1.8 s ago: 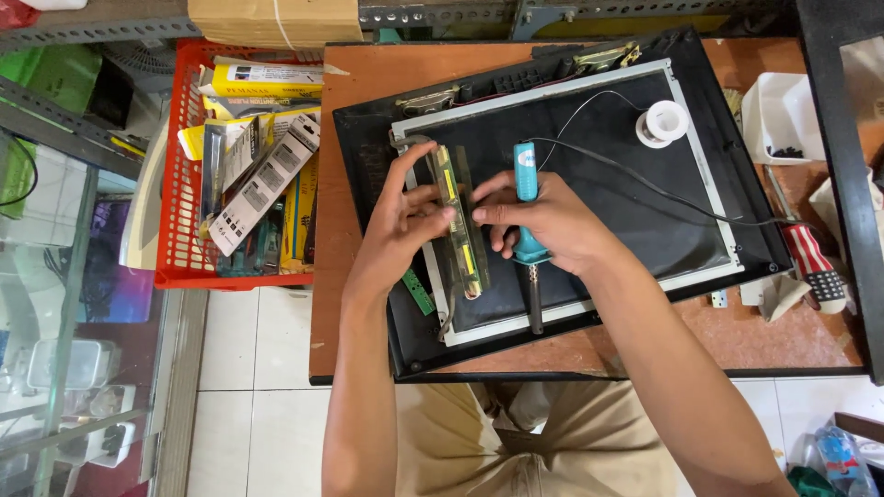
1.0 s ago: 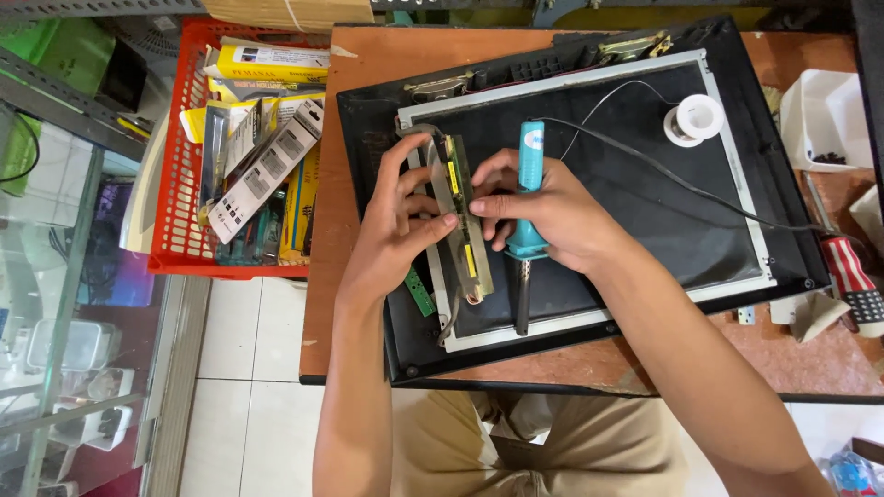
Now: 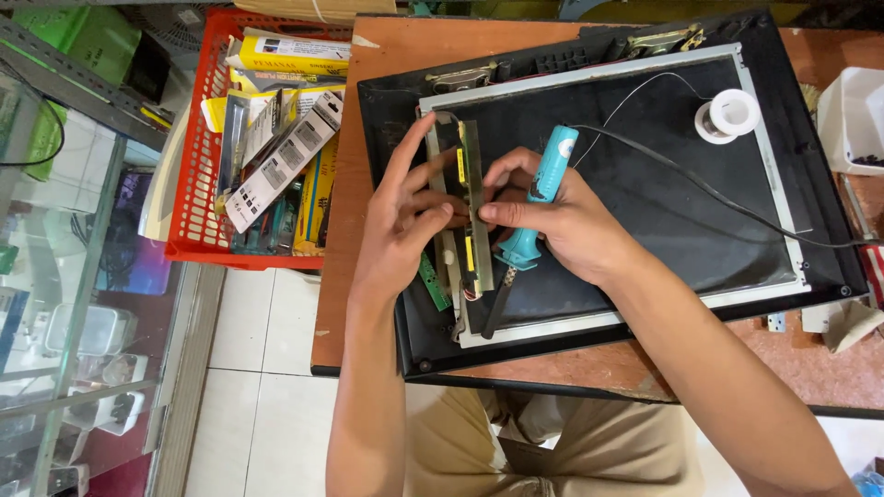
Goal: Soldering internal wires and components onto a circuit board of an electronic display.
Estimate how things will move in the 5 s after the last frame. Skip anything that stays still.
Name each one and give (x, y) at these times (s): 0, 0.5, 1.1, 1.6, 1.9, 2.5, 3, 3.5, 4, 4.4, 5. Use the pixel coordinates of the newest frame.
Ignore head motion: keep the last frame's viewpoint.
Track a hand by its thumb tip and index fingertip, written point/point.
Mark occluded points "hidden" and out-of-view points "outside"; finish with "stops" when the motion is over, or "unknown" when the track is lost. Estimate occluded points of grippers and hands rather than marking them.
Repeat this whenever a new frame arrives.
green circuit board with yellow parts: (470, 208) (465, 221) (467, 216) (442, 207) (439, 217) (437, 224) (437, 224) (436, 225) (432, 218) (439, 214) (448, 210)
teal soldering iron: (528, 232) (517, 237) (517, 227) (543, 206) (606, 227) (697, 192) (682, 210) stops
white spool of solder wire: (728, 116) (728, 116) (728, 116) (728, 116) (728, 116) (728, 116) (728, 116) (727, 73) (716, 75) stops
left hand: (445, 204)/(424, 117) (446, 207)/(444, 145) (443, 194)/(453, 165) (433, 180)/(420, 152) (431, 189)/(417, 161) (431, 195)/(420, 176) (430, 197)/(419, 177) (431, 197)/(419, 177) (417, 195)/(410, 170) (419, 206)/(419, 174) (428, 212)/(428, 183)
right hand: (485, 210)/(484, 182) (476, 228)/(483, 187) (471, 210)/(482, 166) (522, 174)/(524, 163) (565, 186)/(580, 156) (665, 161)/(689, 148) (680, 139)/(722, 137) (710, 63)/(733, 44) (522, 202)/(520, 167) (434, 234)/(443, 148) (437, 235)/(452, 145)

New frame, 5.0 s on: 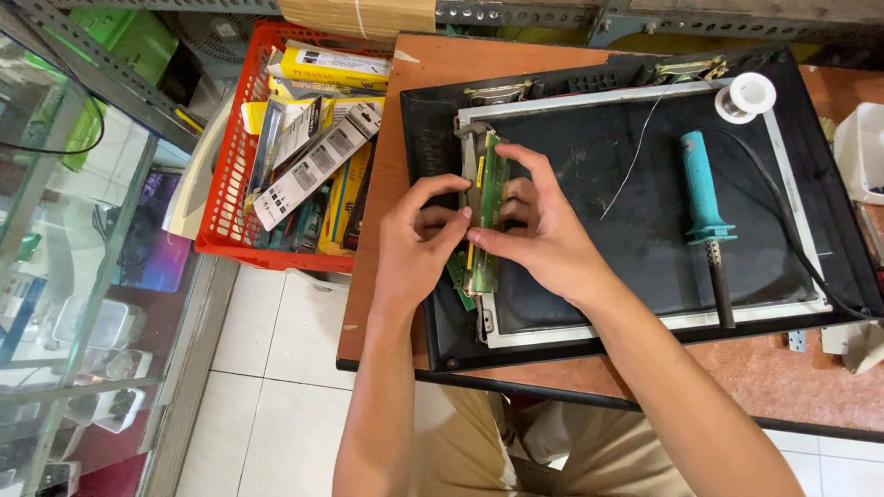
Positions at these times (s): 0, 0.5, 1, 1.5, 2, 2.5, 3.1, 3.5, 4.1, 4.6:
green circuit board with yellow parts: (486, 213) (486, 206) (493, 203) stops
left hand: (467, 213)/(469, 185) (452, 205)/(462, 184) (469, 225)/(468, 184) (465, 230)/(470, 193) (471, 240)/(476, 198) (479, 254)/(475, 227) (479, 256)/(478, 226) (475, 255)/(478, 224) (480, 261)/(481, 224) (499, 152)/(489, 119)
right hand: (474, 236)/(494, 152) (467, 229)/(501, 148) (471, 227)/(506, 142) (471, 226)/(508, 141) (473, 223)/(511, 143) (479, 216)/(512, 140) (481, 211)/(512, 141) (489, 202)/(513, 139) (485, 208)/(530, 133) (491, 204)/(521, 128)

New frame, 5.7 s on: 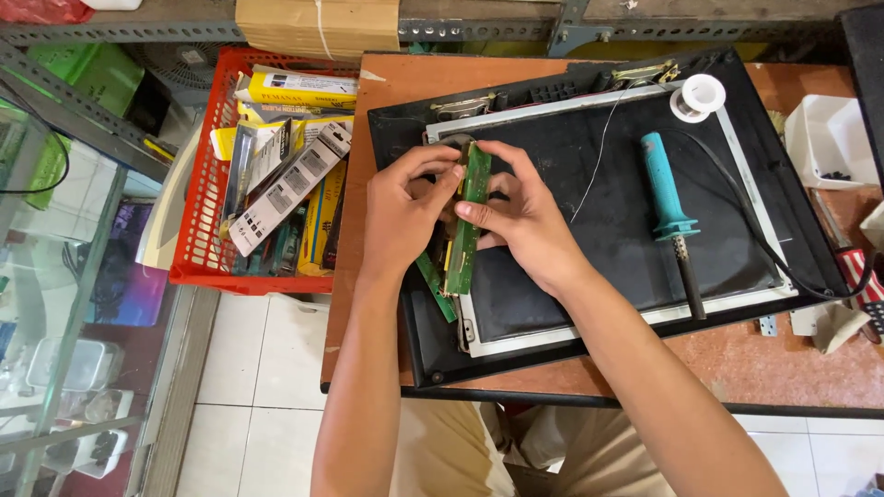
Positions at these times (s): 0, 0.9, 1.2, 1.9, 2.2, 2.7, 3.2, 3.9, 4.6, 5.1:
left hand: (458, 164)/(459, 148) (458, 165)/(457, 150) (463, 163)/(460, 153) (461, 163)/(460, 158) stops
right hand: (461, 206)/(482, 147) (464, 206)/(483, 148) (461, 211)/(483, 147) (475, 199)/(478, 147) (475, 190)/(479, 151) (471, 190)/(479, 153) (473, 190)/(481, 153) (470, 191)/(486, 147) (471, 191)/(482, 146) (477, 183)/(485, 144)

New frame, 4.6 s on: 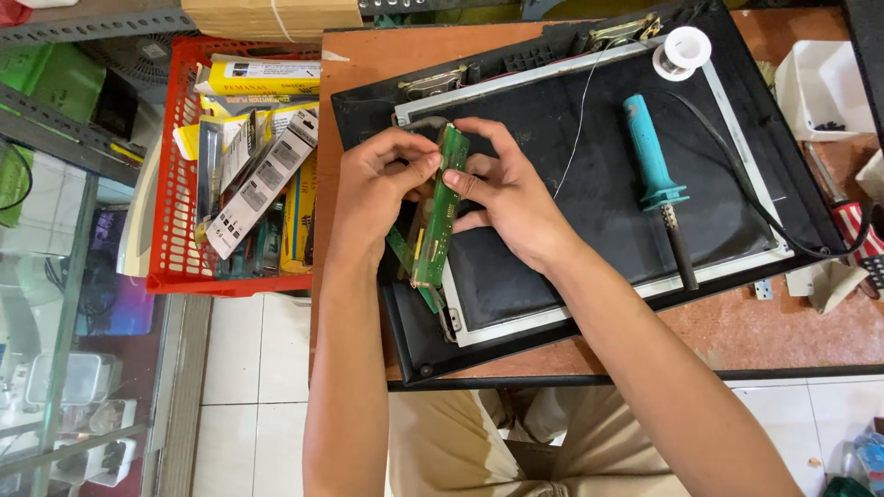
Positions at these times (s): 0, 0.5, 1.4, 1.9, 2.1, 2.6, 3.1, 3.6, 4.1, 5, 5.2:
left hand: (438, 154)/(436, 146) (432, 161)/(433, 146) (428, 200)/(427, 172) (431, 196)/(428, 177) (429, 198)/(428, 177) (432, 194)/(427, 170) (427, 196)/(422, 175) (433, 197)/(420, 180) (425, 197)/(411, 184) (432, 195)/(421, 185) (427, 201)/(429, 185)
right hand: (444, 175)/(453, 125) (450, 165)/(456, 123) (435, 206)/(446, 119) (439, 212)/(450, 119) (439, 216)/(449, 118) (432, 218)/(449, 118) stops

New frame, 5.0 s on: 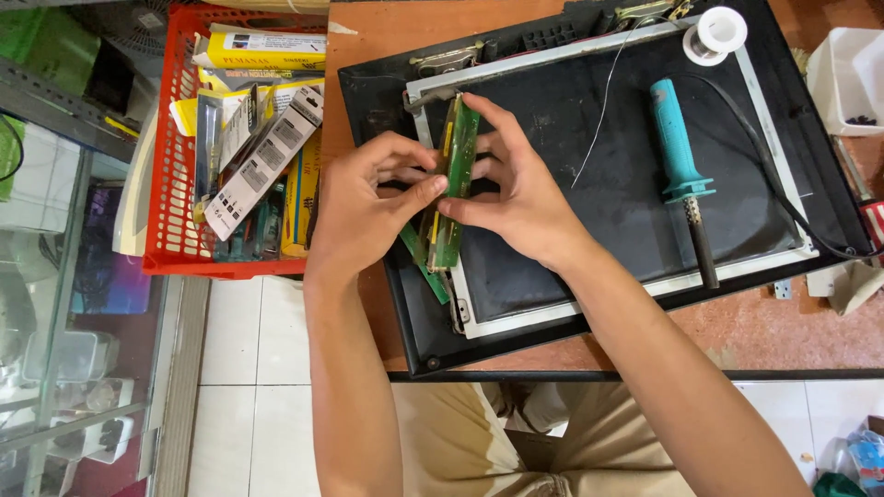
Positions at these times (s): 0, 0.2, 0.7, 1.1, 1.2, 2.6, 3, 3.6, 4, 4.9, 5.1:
left hand: (447, 182)/(435, 171) (440, 188)/(443, 171) (441, 190)/(442, 171) (436, 191)/(440, 172) (436, 191)/(439, 172) (433, 192)/(438, 176) (432, 187)/(437, 166) (447, 185)/(446, 169) (445, 172)/(439, 131) (451, 177)/(451, 147) (453, 177)/(452, 147)
right hand: (443, 206)/(463, 99) (441, 207)/(462, 99) (442, 208)/(462, 100) (440, 209)/(460, 101) (440, 209)/(460, 101) (438, 210)/(461, 102) (444, 206)/(462, 101) (455, 200)/(467, 97) (460, 185)/(470, 90) stops

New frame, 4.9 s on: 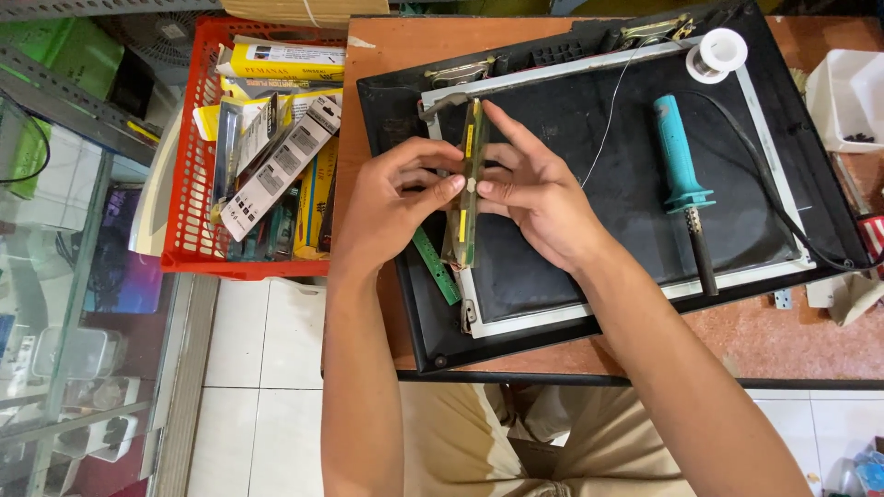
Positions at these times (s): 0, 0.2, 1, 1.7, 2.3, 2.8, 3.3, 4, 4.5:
left hand: (461, 181)/(462, 153) (463, 181)/(463, 153) (457, 181)/(462, 150) (456, 198)/(446, 183) (456, 208)/(449, 176) (455, 207)/(449, 175) (457, 204)/(451, 175) (456, 200)/(450, 169) (447, 194)/(447, 171)
right hand: (474, 191)/(483, 102) (476, 189)/(484, 102) (465, 216)/(485, 101) (455, 206)/(489, 105) (465, 189)/(489, 104) stops

